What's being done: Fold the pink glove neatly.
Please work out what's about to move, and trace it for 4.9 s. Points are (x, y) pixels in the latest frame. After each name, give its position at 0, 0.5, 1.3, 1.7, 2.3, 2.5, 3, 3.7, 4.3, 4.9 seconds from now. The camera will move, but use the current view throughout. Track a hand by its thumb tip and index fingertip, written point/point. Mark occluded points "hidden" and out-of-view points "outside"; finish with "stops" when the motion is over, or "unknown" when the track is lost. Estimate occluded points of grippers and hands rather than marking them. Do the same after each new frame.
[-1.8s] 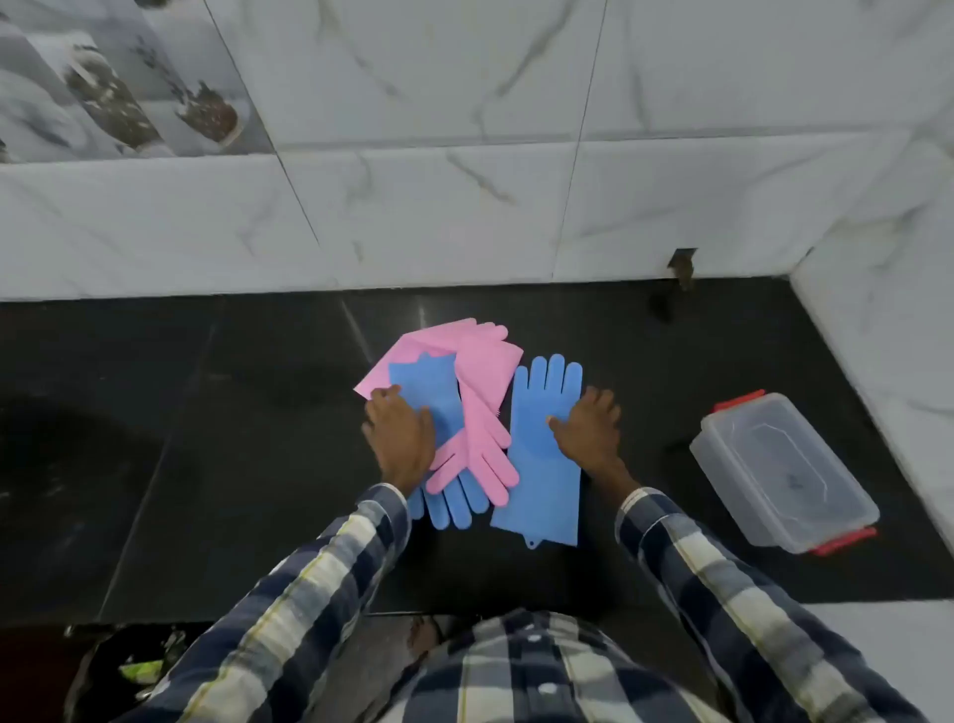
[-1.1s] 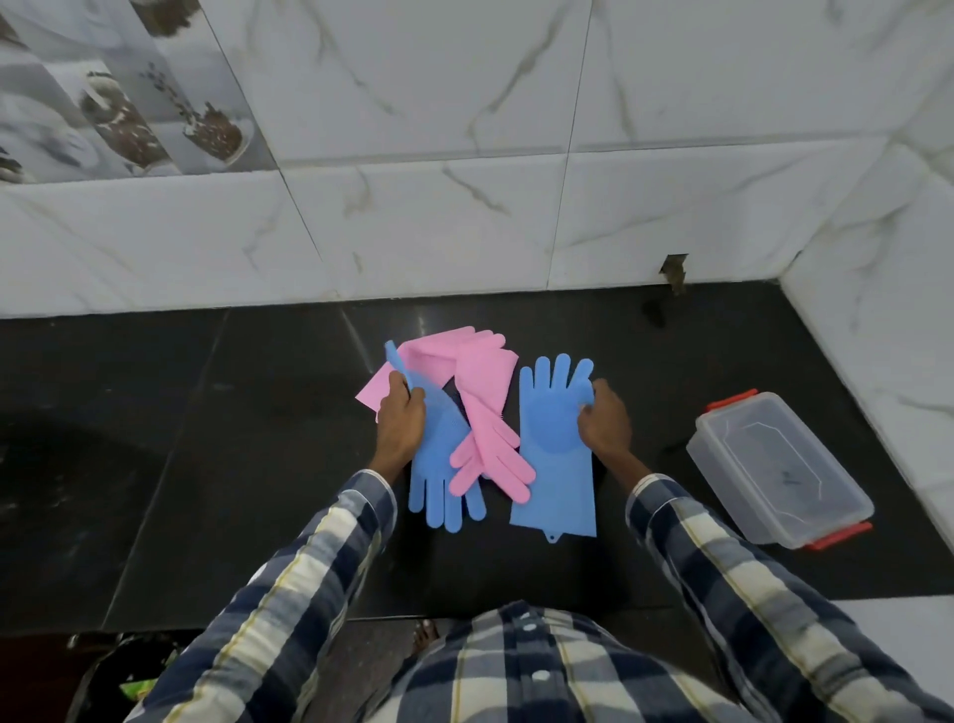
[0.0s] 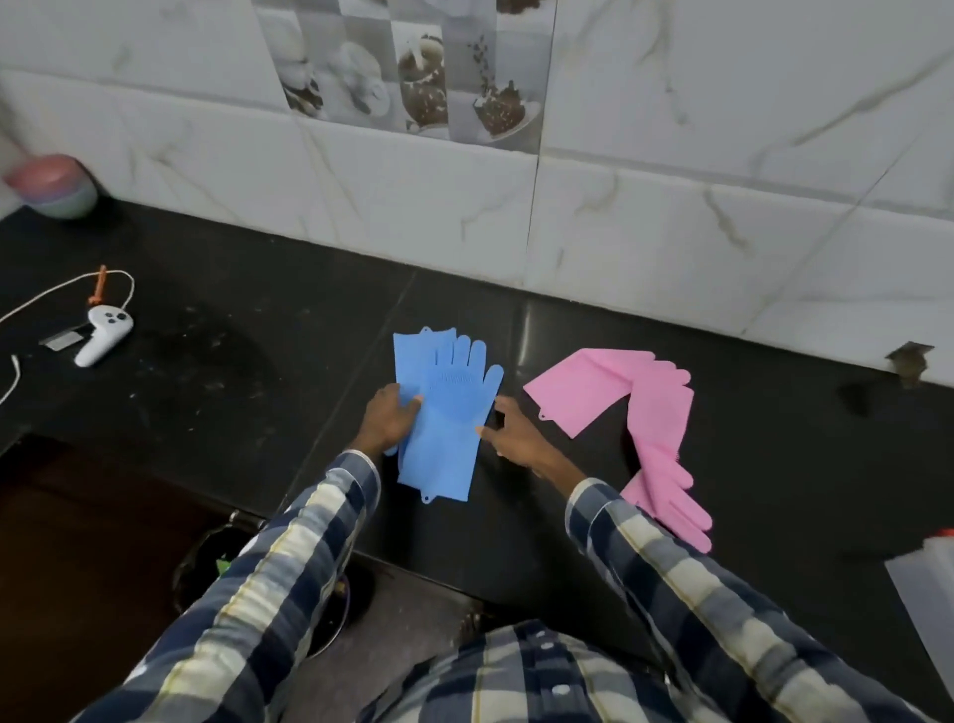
blue rubber glove: (413, 365) (409, 395) stops
pink rubber glove: (660, 444) (655, 445) (731, 455) (703, 453) (684, 507) (656, 499) (664, 491) stops
pink rubber glove: (593, 382) (591, 380) (606, 381) (606, 381) (606, 381) (606, 381) (614, 366) (711, 372) (765, 534) (762, 528)
left hand: (419, 399)/(402, 394) (549, 417)/(557, 408) (727, 445)/(718, 421) (721, 477)/(684, 474) (655, 507)/(642, 477) (622, 498)/(612, 471) (582, 381)/(566, 347) (718, 378)/(729, 360) (698, 531)/(698, 508) (702, 512)/(703, 471)
right hand: (478, 425)/(493, 402) (632, 432)/(646, 416) (752, 433)/(755, 424) (756, 471)/(738, 458) (722, 497)/(735, 475) (697, 495)/(708, 473) (717, 463)/(720, 461) (730, 357)/(680, 366) (786, 525)/(785, 506) (798, 513)/(794, 512)

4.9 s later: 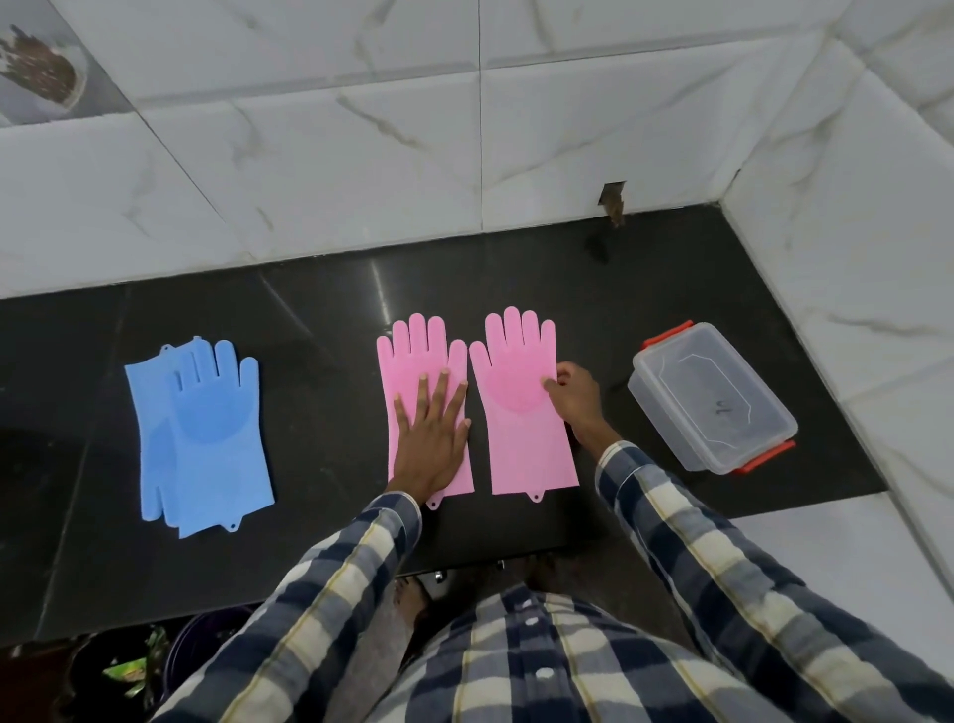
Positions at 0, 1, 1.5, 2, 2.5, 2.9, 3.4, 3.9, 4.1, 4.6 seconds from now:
pink rubber glove: (425, 400) (412, 413) (412, 455) (454, 470) (460, 464) hidden hidden hidden hidden hidden
pink rubber glove: (523, 404) (474, 402) (419, 380) (414, 414) (417, 406) stops
left hand: (466, 416)/(461, 377) (380, 366)/(394, 378) (387, 379)/(389, 383) (382, 381)/(384, 378) (380, 362)/(380, 350) (384, 371)/(379, 368) (383, 359)/(376, 343) (381, 355)/(372, 342) (382, 360)/(372, 337) (392, 354)/(377, 337)
right hand: (546, 377)/(548, 377) (428, 354)/(430, 342) (383, 413)/(386, 396) (449, 395)/(459, 394) (459, 348)/(467, 352) (453, 347)/(466, 356) (461, 353)/(468, 363) (443, 340)/(448, 345) (442, 337)/(449, 344) (439, 337)/(450, 334)

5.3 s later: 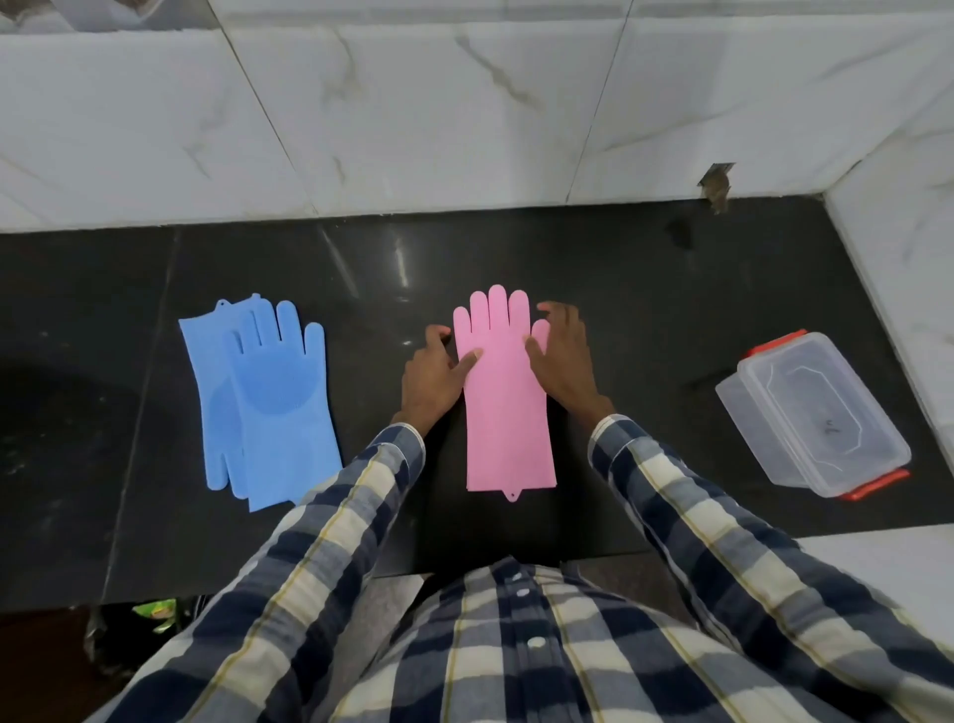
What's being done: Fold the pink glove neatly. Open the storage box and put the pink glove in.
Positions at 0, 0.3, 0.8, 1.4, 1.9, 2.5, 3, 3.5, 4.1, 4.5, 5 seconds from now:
pink rubber glove: (504, 392) (506, 391) (507, 387) (505, 371) (509, 378) (525, 381) (507, 378) stops
clear storage box with red latches: (803, 422) (803, 422) (803, 422) (803, 422) (803, 422) (803, 422) (801, 420) (701, 374) (697, 386) (711, 378) (727, 386)
clear plastic box lid: (823, 413) (823, 413) (823, 413) (823, 413) (823, 413) (823, 413) (824, 411) (708, 359) (694, 371) (704, 361) (703, 365)
left hand: (478, 349)/(446, 336) (484, 392)/(456, 397) (501, 412)/(494, 427) (464, 430)/(470, 392) (494, 373)/(474, 375) (534, 366)/(511, 343) (716, 383)/(716, 371) (657, 336)/(630, 341) (627, 332)/(624, 359) (654, 330)/(650, 321) (662, 349)/(674, 344)
right hand: (531, 335)/(541, 312) (558, 409)/(548, 395) (568, 440)/(538, 411) (552, 398)/(527, 399) (535, 357)/(550, 355) (572, 355)/(584, 341) (812, 393)/(834, 375) (778, 363)/(781, 346) (782, 395)/(774, 393) (729, 372)/(751, 351) (655, 395)/(732, 338)

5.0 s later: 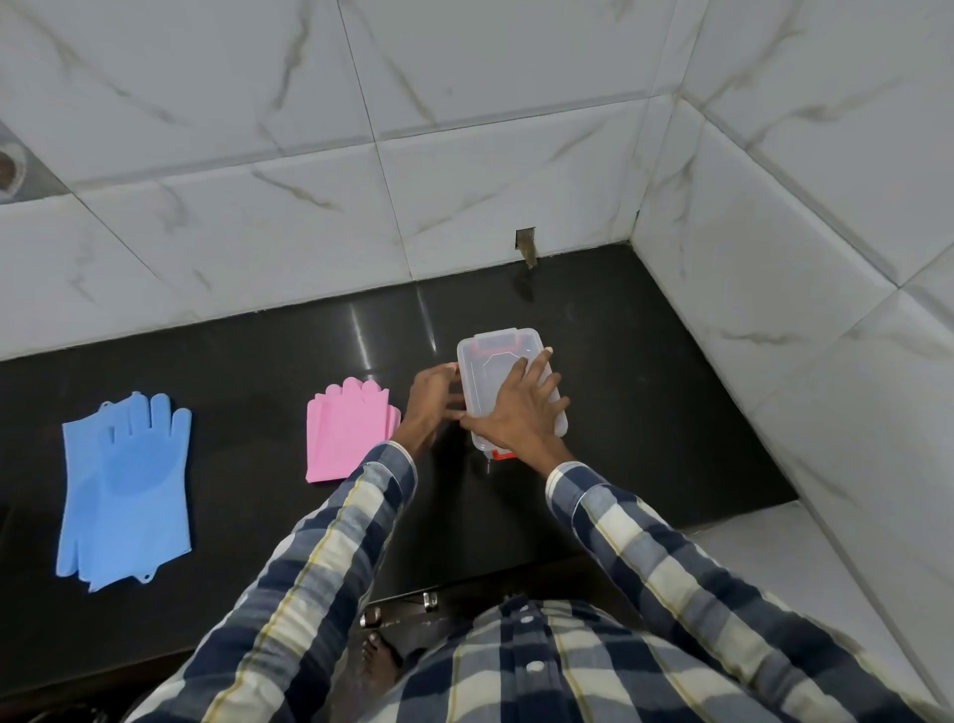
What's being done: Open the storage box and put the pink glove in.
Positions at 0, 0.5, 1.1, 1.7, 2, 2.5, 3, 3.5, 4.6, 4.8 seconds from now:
pink rubber glove: (349, 429) (349, 429) (349, 429) (355, 429) (352, 429) (350, 427) (450, 353) (495, 386) (489, 396) (489, 397)
clear storage box with red latches: (507, 398) (497, 396) (496, 396) (482, 402) (482, 402) (482, 402) (482, 402) (482, 402) (488, 396) (492, 395)
clear plastic box lid: (508, 388) (584, 358) (596, 391) stops
left hand: (451, 376)/(471, 372) (455, 389)/(452, 376) (451, 374)/(445, 370) (319, 404)/(296, 406) (326, 416)/(316, 433) (326, 413)/(318, 413) (423, 347)/(413, 329) (477, 375)/(460, 357) (479, 385)/(459, 362) (478, 378)/(461, 350)
right hand: (450, 417)/(525, 360) (609, 348)/(572, 351) (646, 390)/(641, 380) (436, 320)/(424, 321) (371, 430)/(399, 418) (366, 421)/(381, 412) (465, 338)/(484, 323) (515, 377)/(533, 341) (468, 431)/(473, 394) (473, 436)/(476, 391)

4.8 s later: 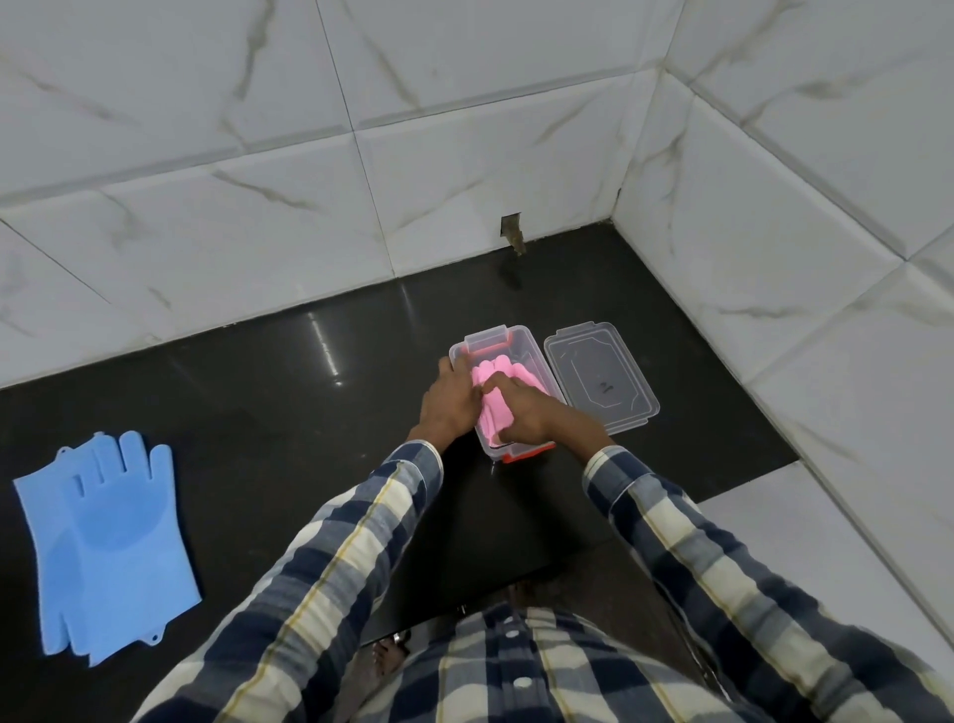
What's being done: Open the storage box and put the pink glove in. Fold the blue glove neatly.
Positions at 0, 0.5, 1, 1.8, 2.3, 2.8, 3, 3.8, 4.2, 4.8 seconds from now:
blue rubber glove: (131, 544) (131, 544) (131, 544) (131, 544) (133, 533) (130, 542) (129, 546) (255, 478) (241, 482) (237, 483)
blue rubber glove: (55, 544) (55, 544) (55, 544) (55, 544) (55, 544) (55, 544) (55, 544) (55, 544) (55, 544) (95, 542)
pink rubber glove: (502, 397) (502, 404) (503, 398) (522, 399) stops
left hand: (492, 380)/(467, 351) (485, 378)/(473, 354) (482, 377)/(475, 356) (406, 394)/(390, 364) (107, 546)/(87, 526) (78, 553)/(54, 560) (75, 546)/(68, 556) (220, 472)/(199, 443) (146, 486)/(144, 475) (58, 516)/(55, 508)
right hand: (496, 441)/(490, 392) (492, 418)/(497, 376) (493, 423)/(479, 387) (412, 392)/(400, 373) (213, 500)/(202, 498) (134, 557)/(160, 538) (147, 542)/(152, 538) (279, 489)/(299, 494) (262, 473)/(283, 491) (172, 494)/(186, 501)

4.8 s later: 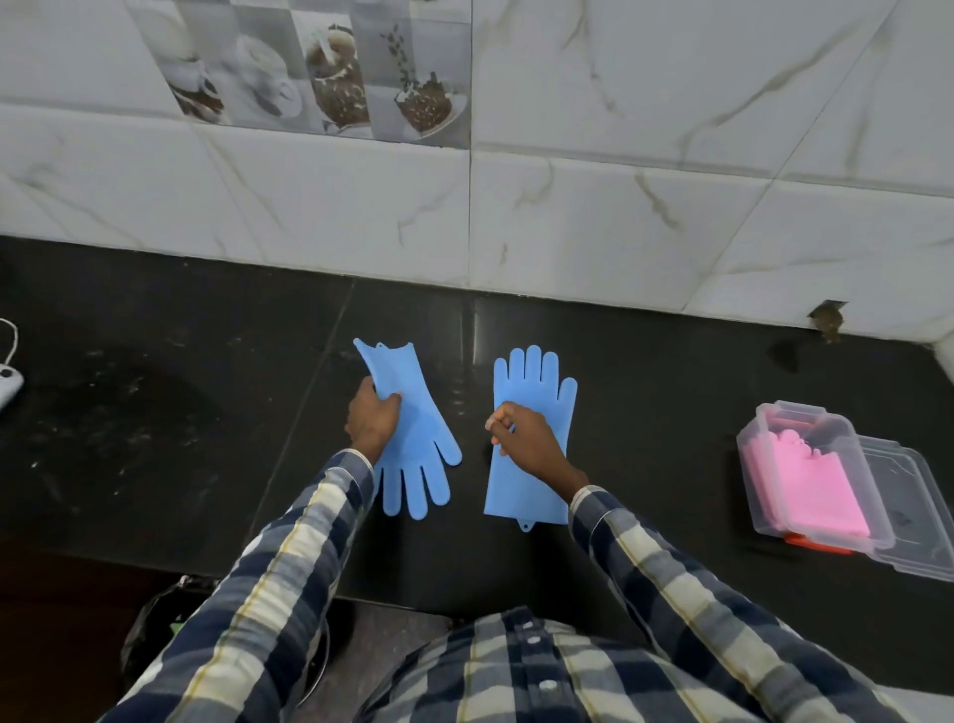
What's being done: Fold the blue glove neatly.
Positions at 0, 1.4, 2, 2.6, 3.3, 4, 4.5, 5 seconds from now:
blue rubber glove: (532, 432) (532, 432) (532, 432) (532, 432) (540, 439) (571, 429) (652, 454) (653, 452)
blue rubber glove: (408, 426) (642, 438) (642, 446) (650, 452) (651, 447) (651, 447) hidden hidden
left hand: (398, 394)/(388, 385) (635, 356)/(633, 317) (607, 432)/(599, 404) (615, 463)/(604, 430) (521, 416)/(499, 409) (564, 414)/(562, 386) (665, 436)/(676, 394) (622, 417)/(601, 405)
right hand: (496, 420)/(496, 429) (675, 467)/(661, 474) (656, 478)/(664, 499) (667, 483)/(674, 502) (566, 458)/(568, 462) (556, 451)/(574, 441) (679, 475)/(687, 477) (691, 481)/(693, 482)

